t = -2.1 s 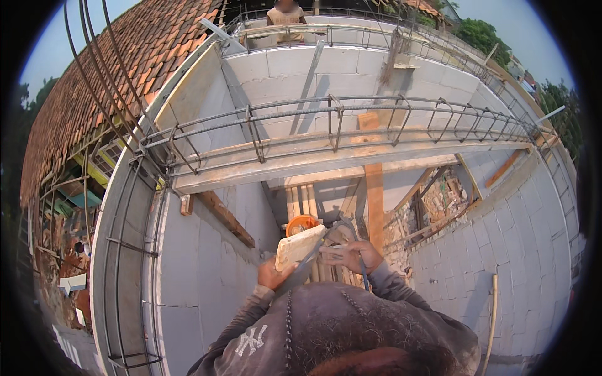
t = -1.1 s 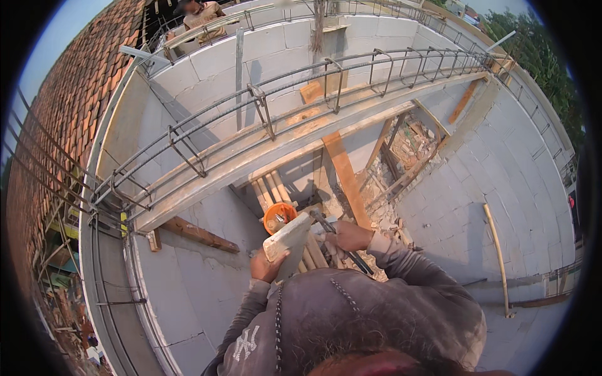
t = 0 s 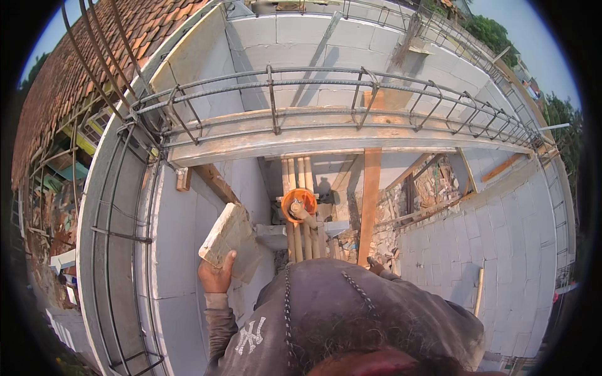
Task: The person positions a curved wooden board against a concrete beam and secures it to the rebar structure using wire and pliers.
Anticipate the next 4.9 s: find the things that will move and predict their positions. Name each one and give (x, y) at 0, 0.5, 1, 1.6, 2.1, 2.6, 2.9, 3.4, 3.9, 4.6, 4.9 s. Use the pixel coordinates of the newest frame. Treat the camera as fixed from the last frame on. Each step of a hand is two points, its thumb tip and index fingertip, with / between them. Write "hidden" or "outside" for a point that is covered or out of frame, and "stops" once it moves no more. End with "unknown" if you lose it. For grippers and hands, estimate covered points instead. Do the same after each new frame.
long pale wooden board: (231, 243) (207, 242) (201, 251) (191, 257) (187, 261) (185, 261) (187, 254) (202, 263) (260, 222) (228, 350) (203, 294)
dark-handled hammer: (373, 263) (369, 262) (374, 235) (352, 251) hidden hidden hidden hidden hidden hidden hidden
left hand: (233, 255)/(222, 250) (210, 259)/(186, 245) (204, 264)/(170, 252) (189, 266)/(158, 258) (182, 272)/(150, 268) (186, 274)/(151, 268) (189, 267)/(155, 261) (210, 269)/(176, 257) (287, 323)/(239, 301) outside outside
right hand: (367, 277)/(368, 276) (365, 276)/(364, 274) (369, 241)/(362, 234) (344, 248)/(343, 251) (318, 227)/(320, 225) (322, 229)/(322, 228) (337, 261)/(338, 261) (266, 265)/(266, 240) (272, 268)/(258, 255) (253, 260)/(232, 254) (230, 261)/(211, 258)

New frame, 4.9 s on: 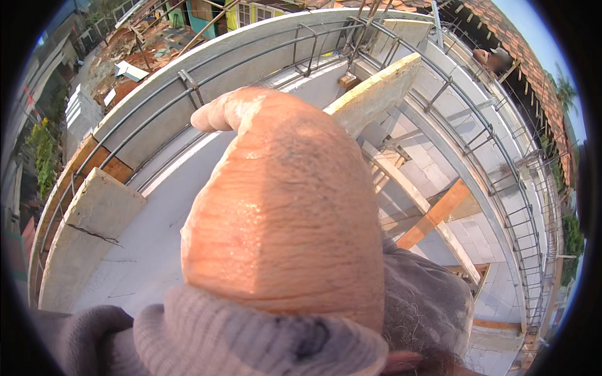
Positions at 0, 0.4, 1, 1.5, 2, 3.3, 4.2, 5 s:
long pale wooden board: (362, 103) (298, 114) (252, 85) (255, 76) (234, 103) (231, 101) (235, 99) (243, 92)
left hand: (251, 210)/(236, 175) (235, 243)/(243, 196) (125, 198)/(103, 170) (120, 185)/(103, 163) (137, 187)/(115, 167) (138, 180)/(97, 175) (212, 159)/(158, 151) (231, 142)/(210, 118)
right hand: (347, 134)/(322, 130) (332, 103)/(299, 100) (318, 71)/(284, 70) (310, 70)/(276, 71) (312, 73)/(279, 96) (278, 101)/(283, 100) (270, 101)/(280, 104) (287, 92)/(283, 102)

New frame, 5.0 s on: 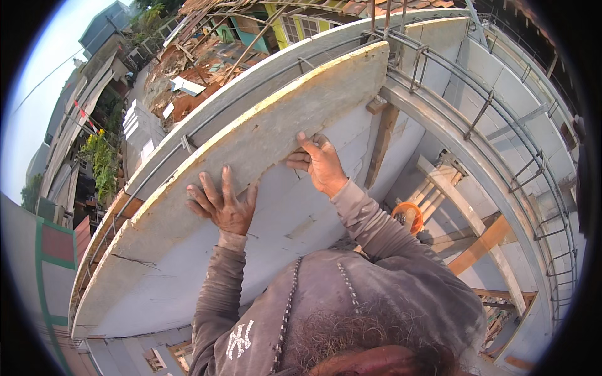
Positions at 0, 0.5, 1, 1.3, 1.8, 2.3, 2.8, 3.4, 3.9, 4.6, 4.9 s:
long pale wooden board: (263, 132) (263, 133) (289, 152) (366, 188) (546, 119) (515, 116) (508, 113) (505, 111) (523, 130) stops
left hand: (254, 184)/(226, 167) (257, 182)/(226, 162) (255, 192)/(233, 168) (306, 217)/(298, 197) outside/(299, 3) (293, 35)/(300, 42) (302, 41)/(303, 47) (288, 47)/(287, 43) (291, 28)/(291, 20) (287, 12)/(282, 10) (290, 14)/(298, 15)
right hand: (301, 133)/(303, 140) (300, 132)/(301, 138) (318, 159)/(318, 152) (392, 192)/(394, 169) unknown

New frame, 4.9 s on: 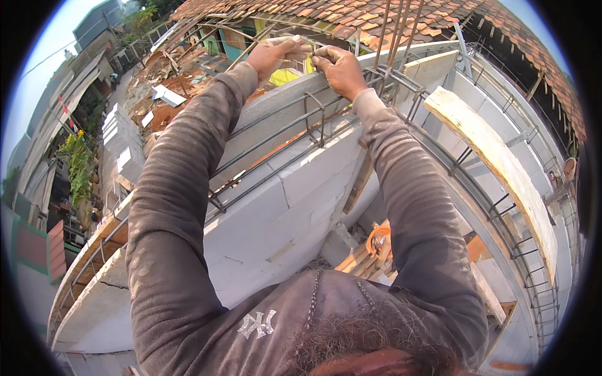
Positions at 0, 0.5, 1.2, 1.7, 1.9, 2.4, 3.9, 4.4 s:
left hand: (299, 42)/(304, 44) (315, 51)/(310, 21) (308, 45)/(305, 38) (308, 51)/(301, 50) (307, 50)/(303, 48) (310, 51)/(304, 49) (308, 50)/(303, 48) (307, 45)/(302, 45)
right hand: (312, 59)/(312, 57) (313, 58)/(315, 57) (314, 57)/(317, 56) (315, 52)/(317, 56) (316, 53)/(319, 56) (306, 28)/(309, 27) (314, 51)/(311, 51) (325, 49)/(321, 48)

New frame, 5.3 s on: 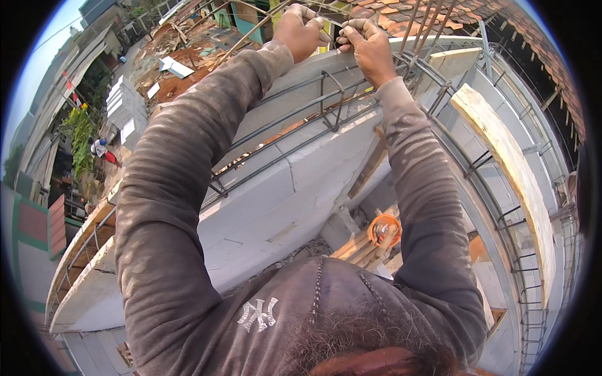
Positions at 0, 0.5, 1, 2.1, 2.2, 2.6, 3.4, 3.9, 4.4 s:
left hand: (323, 19)/(321, 20) (341, 27)/(341, 21) (328, 24)/(317, 26) (335, 20)/(324, 21) (332, 21)/(324, 25) (348, 31)/(342, 27) (337, 21)/(325, 25) (349, 30)/(337, 31) (340, 21)/(330, 15)
right hand: (345, 26)/(342, 26) (332, 28)/(328, 26) (336, 28)/(330, 28) (343, 35)/(335, 33) (341, 34)/(333, 32) (334, 31)/(332, 33) (335, 34)/(329, 31) stops

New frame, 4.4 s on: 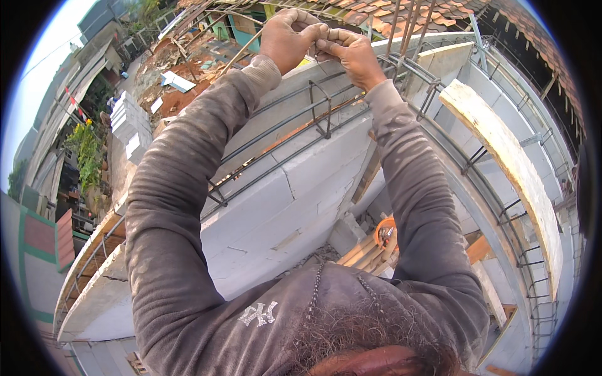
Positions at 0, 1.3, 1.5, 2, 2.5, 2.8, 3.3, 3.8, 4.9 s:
thin tie wire: (321, 49) (340, 148) (336, 144) (334, 141) (336, 148) (337, 147) (339, 144) hidden (338, 142)
left hand: (323, 30)/(314, 24) (385, 215)/(378, 214) (359, 201)/(354, 199) (357, 221)/(356, 204) (340, 220)/(348, 196) (356, 234)/(368, 210) (361, 236)/(371, 207) (346, 175)/(348, 149) (325, 44)/(318, 40)
right hand: (319, 41)/(315, 37) (335, 27)/(329, 31) (336, 25)/(330, 31) (337, 35)/(330, 38) (328, 39)/(328, 37) (322, 39)/(323, 33) (323, 35)/(327, 29) (330, 37)/(331, 33) (510, 208)/(547, 210)

